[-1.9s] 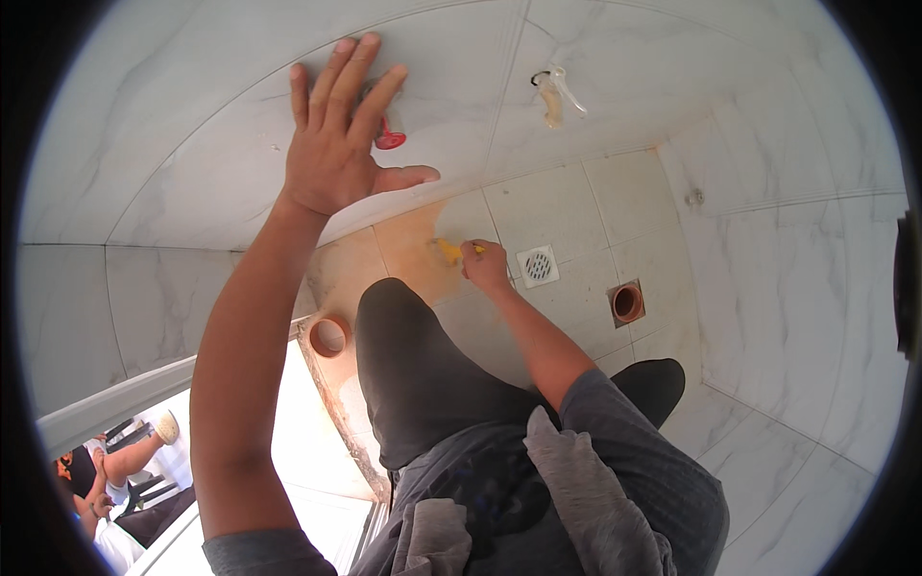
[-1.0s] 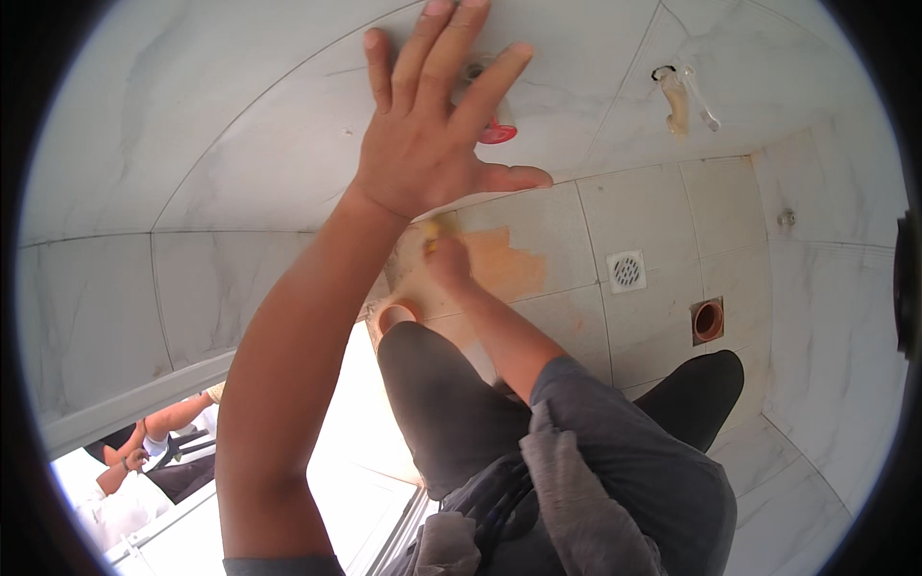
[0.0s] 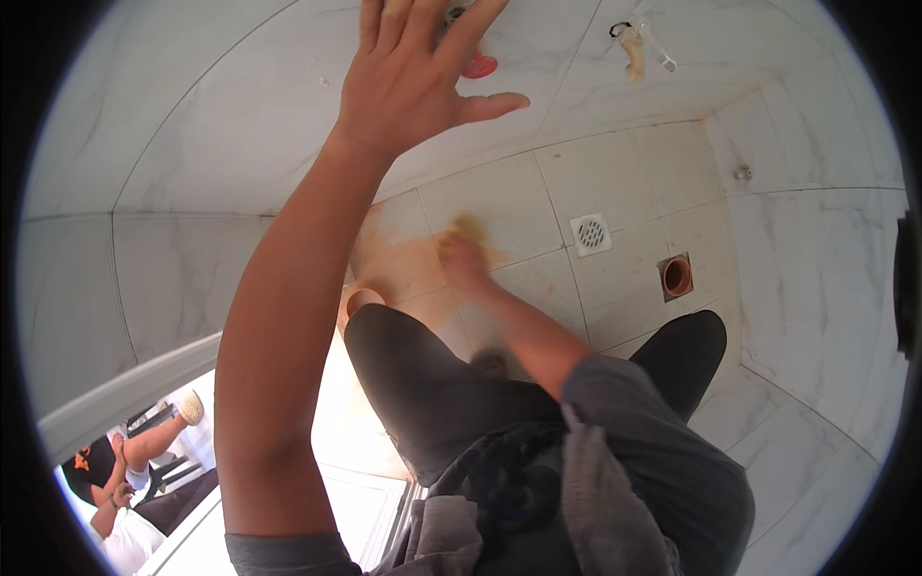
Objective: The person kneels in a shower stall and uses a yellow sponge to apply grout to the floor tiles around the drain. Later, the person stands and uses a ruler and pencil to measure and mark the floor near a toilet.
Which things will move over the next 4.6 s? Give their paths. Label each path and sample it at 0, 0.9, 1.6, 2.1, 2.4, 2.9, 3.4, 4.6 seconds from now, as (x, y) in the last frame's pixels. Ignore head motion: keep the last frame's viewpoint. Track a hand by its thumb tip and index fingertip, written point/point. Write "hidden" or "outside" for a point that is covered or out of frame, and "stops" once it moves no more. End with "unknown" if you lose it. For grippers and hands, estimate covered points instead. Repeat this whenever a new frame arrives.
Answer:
yellow hand brush: (462, 230) (474, 266) (440, 285) (461, 312) (488, 322) (467, 288) (442, 225) (406, 213)
left hand: (507, 104)/outside (496, 97)/(505, 1) (469, 73)/outside (467, 63)/outside (465, 62)/outside (472, 78)/outside (504, 119)/(505, 5) (465, 113)/(465, 4)
right hand: (446, 242)/(452, 243) (446, 269)/(456, 268) (453, 295)/(458, 297) (460, 309)/(461, 308) (474, 313)/(479, 314) (448, 271)/(451, 269) (445, 238)/(447, 238) (418, 215)/(419, 218)

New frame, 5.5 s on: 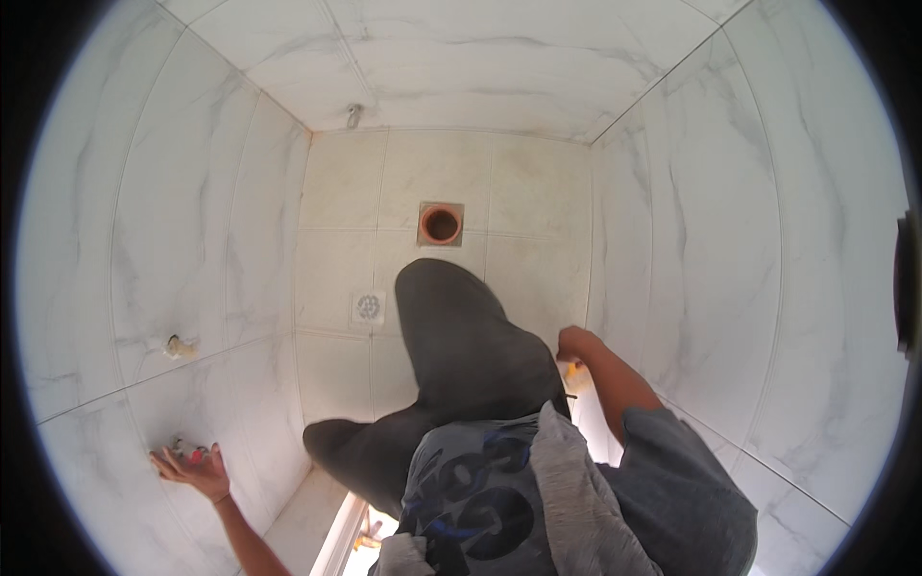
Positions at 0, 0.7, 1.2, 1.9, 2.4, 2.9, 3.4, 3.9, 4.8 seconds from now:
yellow hand brush: (573, 374) (625, 344) (602, 495) (505, 542) (373, 533) (366, 532) (359, 567) stops
left hand: (213, 444)/(164, 445) (278, 542)/(252, 516) (265, 524)/(259, 507) (376, 466)/(346, 453) (597, 490)/(615, 444) outside outside outside outside
right hand: (560, 354)/(566, 352) (651, 339)/(656, 338) outside/(631, 573) outside outside outside outside outside outside

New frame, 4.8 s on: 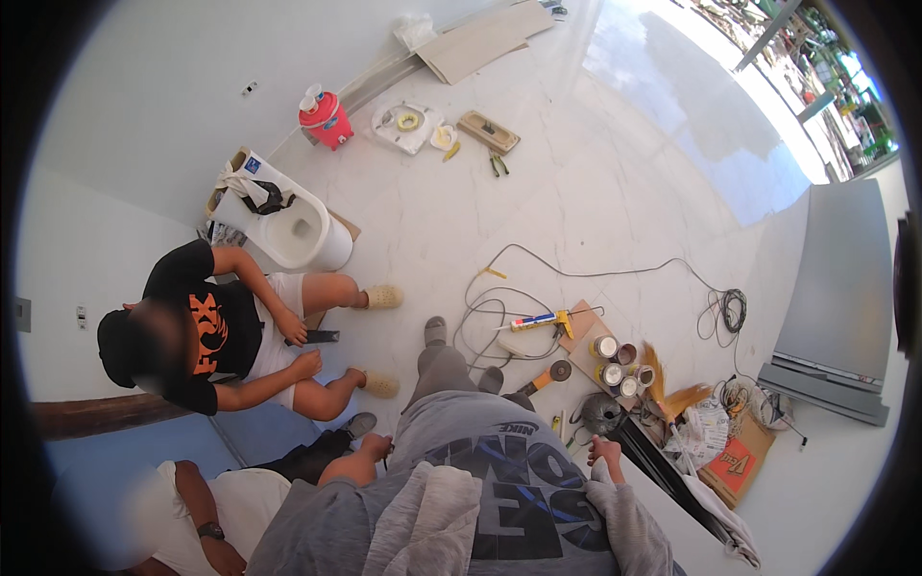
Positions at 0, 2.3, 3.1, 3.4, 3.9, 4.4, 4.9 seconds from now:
left hand: (389, 435)/(381, 432) (450, 183)/(452, 201) (490, 161)/(492, 178) (495, 171)/(499, 190) (475, 212)/(484, 223) (332, 173)/(338, 184) (229, 192)/(232, 203)
right hand: (593, 437)/(589, 448) (595, 86)/(599, 95) (605, 68)/(610, 76) (577, 50)/(582, 58) (508, 57)/(515, 62) (391, 50)/(395, 62) (377, 79)/(384, 81)

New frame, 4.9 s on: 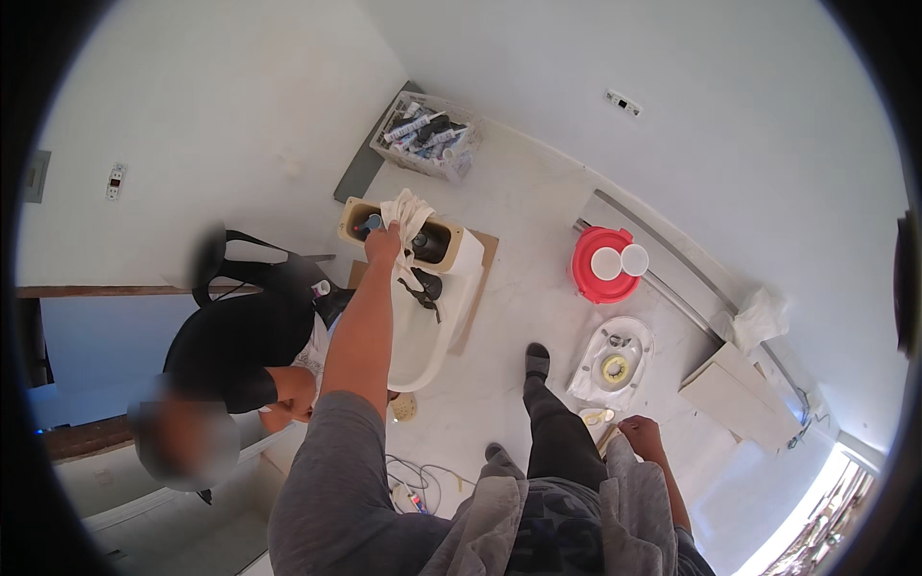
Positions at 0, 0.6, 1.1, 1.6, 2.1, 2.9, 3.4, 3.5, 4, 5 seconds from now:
cream and black rag: (409, 238) (380, 341) (471, 425) (471, 430) (511, 414) (506, 460) (552, 462) (536, 463) (507, 445) (505, 446)
left hand: (396, 226)/(388, 234) (332, 358)/(347, 330) (434, 438)/(458, 406) (454, 437)/(481, 429) (504, 420)/(520, 412) (487, 440)/(523, 426) (497, 491)/(559, 441) (494, 477)/(548, 423) (481, 451)/(508, 430) (469, 453)/(503, 441)
right hand: (623, 423)/(623, 426) (534, 374)/(534, 363) (540, 432)/(465, 418) (480, 508)/(480, 469) (491, 463)/(505, 409) (522, 447)/(482, 446) (552, 497)/(545, 389) (547, 499)/(506, 407) (565, 408)/(571, 369) (499, 438)/(506, 422)

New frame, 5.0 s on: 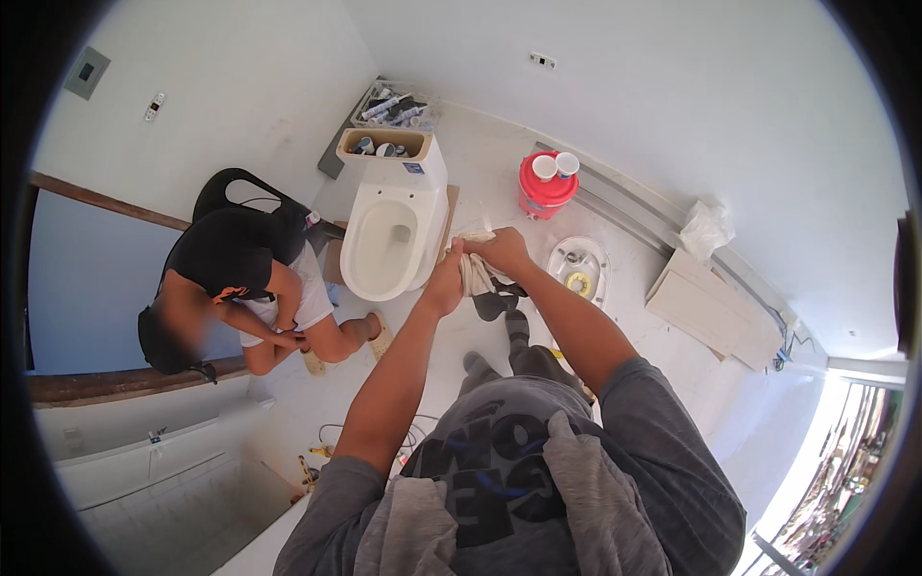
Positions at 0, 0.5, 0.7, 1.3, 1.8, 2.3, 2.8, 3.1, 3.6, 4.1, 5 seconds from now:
cream and black rag: (483, 274) (449, 285) (434, 309) (439, 298) (451, 238) (452, 292) (435, 298) (468, 285) (575, 280) (622, 259) (568, 266)
left hand: (451, 239)/(478, 242) (444, 249)/(470, 240) (442, 236)/(445, 236) (432, 252)/(442, 240) (386, 220)/(401, 204) (446, 284)/(443, 280) (387, 276)/(401, 279) (435, 255)/(464, 267) (378, 373)/(376, 383) (400, 417)/(402, 423) (468, 436)/(472, 429)
right hand: (475, 241)/(479, 239) (452, 248)/(452, 242) (457, 246)/(449, 252) (450, 244)/(444, 246) (448, 245)/(438, 255) (427, 277)/(430, 284) (428, 287)/(419, 296) (465, 267)/(462, 262) (581, 286)/(578, 281) (637, 256)/(635, 251) (605, 349)/(605, 347)

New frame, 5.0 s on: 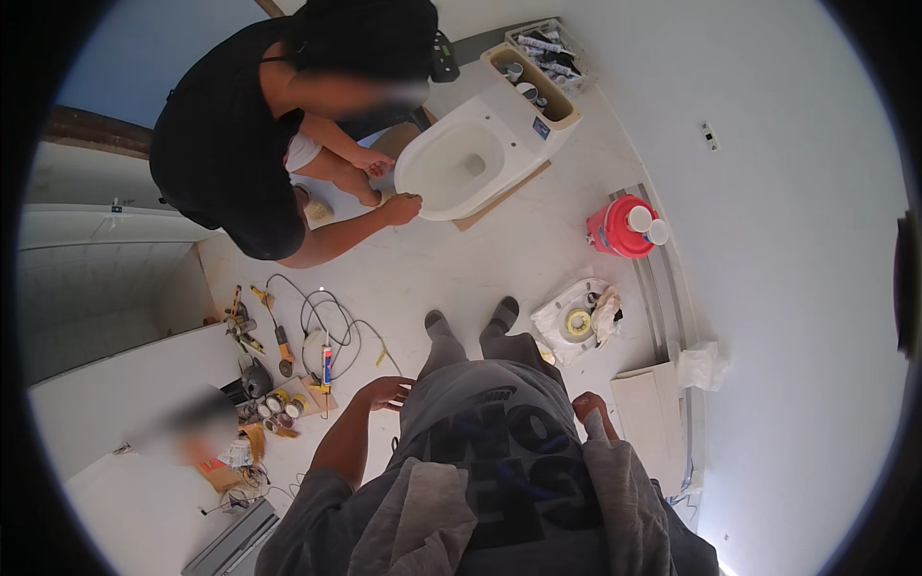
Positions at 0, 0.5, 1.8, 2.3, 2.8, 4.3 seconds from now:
green tape measure: hidden hidden (423, 351) (372, 364) (374, 401) (497, 283)
yellow pencil: hidden hidden hidden hidden (815, 503) (499, 254)
left hand: (407, 391)/(414, 386) (383, 377)/(385, 374) (431, 346)/(441, 324) (381, 360)/(377, 353) (374, 407)/(380, 397) (497, 278)/(489, 276)
right hand: (567, 403)/(567, 400) (549, 388)/(553, 363) (454, 370)/(452, 332) unknown

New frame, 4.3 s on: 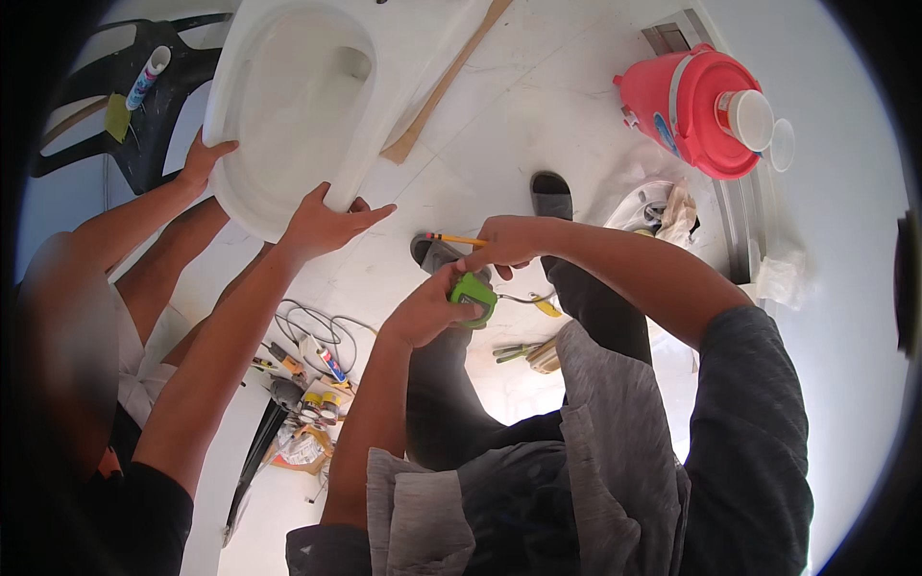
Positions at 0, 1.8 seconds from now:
green tape measure: (473, 297) (391, 155)
yellow pencil: (458, 239) (499, 4)
left hand: (471, 284)/(459, 264) (398, 143)/(392, 148)
right hand: (466, 272)/(491, 276) (482, 24)/(484, 17)

